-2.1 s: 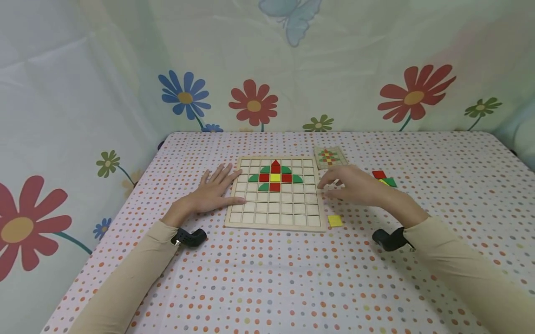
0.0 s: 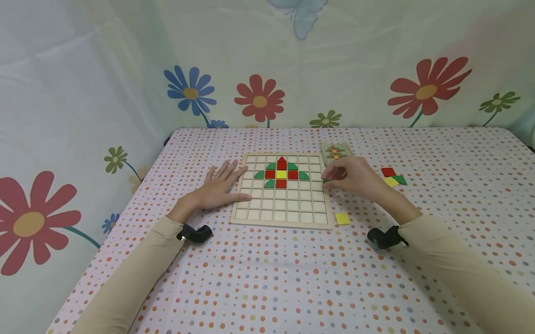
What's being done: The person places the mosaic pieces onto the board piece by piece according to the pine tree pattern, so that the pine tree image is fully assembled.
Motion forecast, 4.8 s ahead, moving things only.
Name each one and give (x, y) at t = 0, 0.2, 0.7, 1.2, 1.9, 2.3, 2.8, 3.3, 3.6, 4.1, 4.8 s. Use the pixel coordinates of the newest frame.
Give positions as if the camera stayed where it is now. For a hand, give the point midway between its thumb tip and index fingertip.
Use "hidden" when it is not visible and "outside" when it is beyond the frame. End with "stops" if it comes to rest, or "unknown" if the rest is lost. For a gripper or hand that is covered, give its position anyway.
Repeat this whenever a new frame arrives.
green quarter-circle tile: (327, 181) (309, 183) (293, 183) stops
right hand: (335, 184) (319, 182) (302, 181) (302, 182) (301, 182) (301, 182) (334, 189) (396, 202) (407, 203) (410, 202) (412, 202)

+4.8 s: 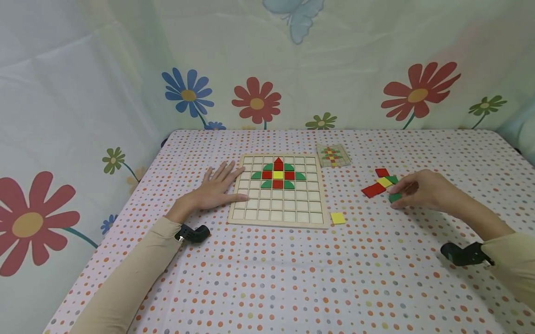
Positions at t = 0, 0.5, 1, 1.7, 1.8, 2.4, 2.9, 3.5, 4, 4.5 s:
green quarter-circle tile: (395, 197) (367, 191) (303, 183) (254, 192) stops
right hand: (405, 202) (375, 197) (311, 188) (266, 189) (265, 190) (265, 192) (293, 197) (373, 187) (376, 191) (377, 191)

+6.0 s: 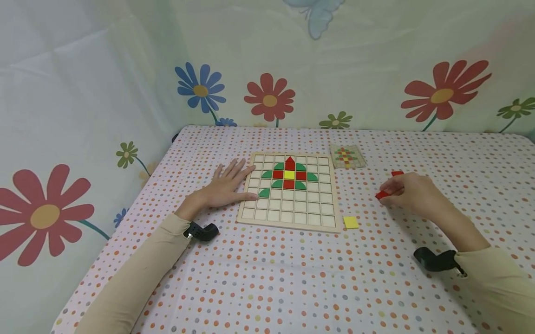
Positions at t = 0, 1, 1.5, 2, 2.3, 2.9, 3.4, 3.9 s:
red square tile: (381, 195) (322, 182) (279, 189) (276, 193) stops
right hand: (396, 197) (330, 186) (289, 187) (285, 190) (285, 190) (285, 192) (332, 190) (410, 181)

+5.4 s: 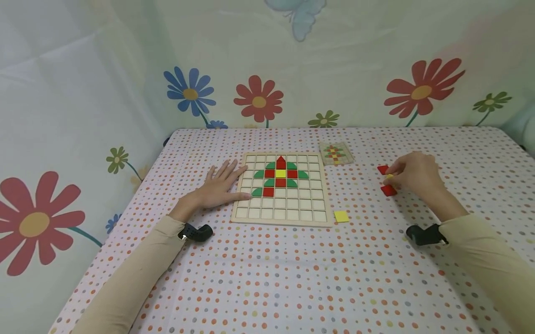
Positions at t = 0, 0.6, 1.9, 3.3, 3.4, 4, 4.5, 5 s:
yellow square tile: (390, 177) (299, 185) (280, 193) stops
right hand: (399, 179) (311, 183) (288, 190) (393, 171) (394, 170) (394, 170) (397, 170) (383, 175)

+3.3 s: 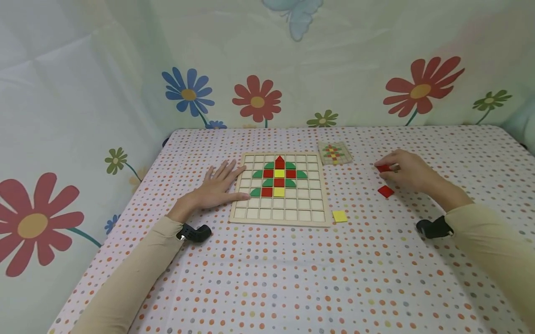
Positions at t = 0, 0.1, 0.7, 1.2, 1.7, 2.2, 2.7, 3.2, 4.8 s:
red square tile: (383, 168) (382, 168) (382, 167) (383, 168) (372, 172) (303, 190) (290, 191) stops
right hand: (392, 170) (393, 170) (393, 169) (396, 170) (382, 174) (314, 188) (299, 190) (300, 190) (412, 176)

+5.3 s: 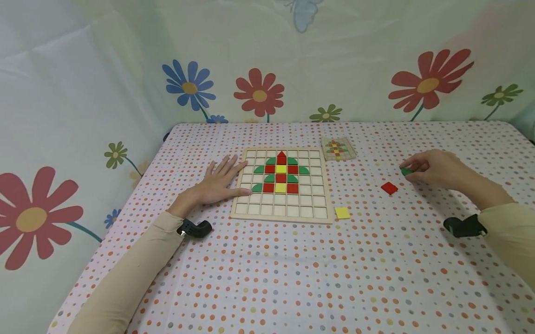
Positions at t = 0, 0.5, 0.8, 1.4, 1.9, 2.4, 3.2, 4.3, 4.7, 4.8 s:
green quarter-circle tile: (407, 172) (408, 172) (383, 169) (328, 180) (318, 180) (305, 188) stops

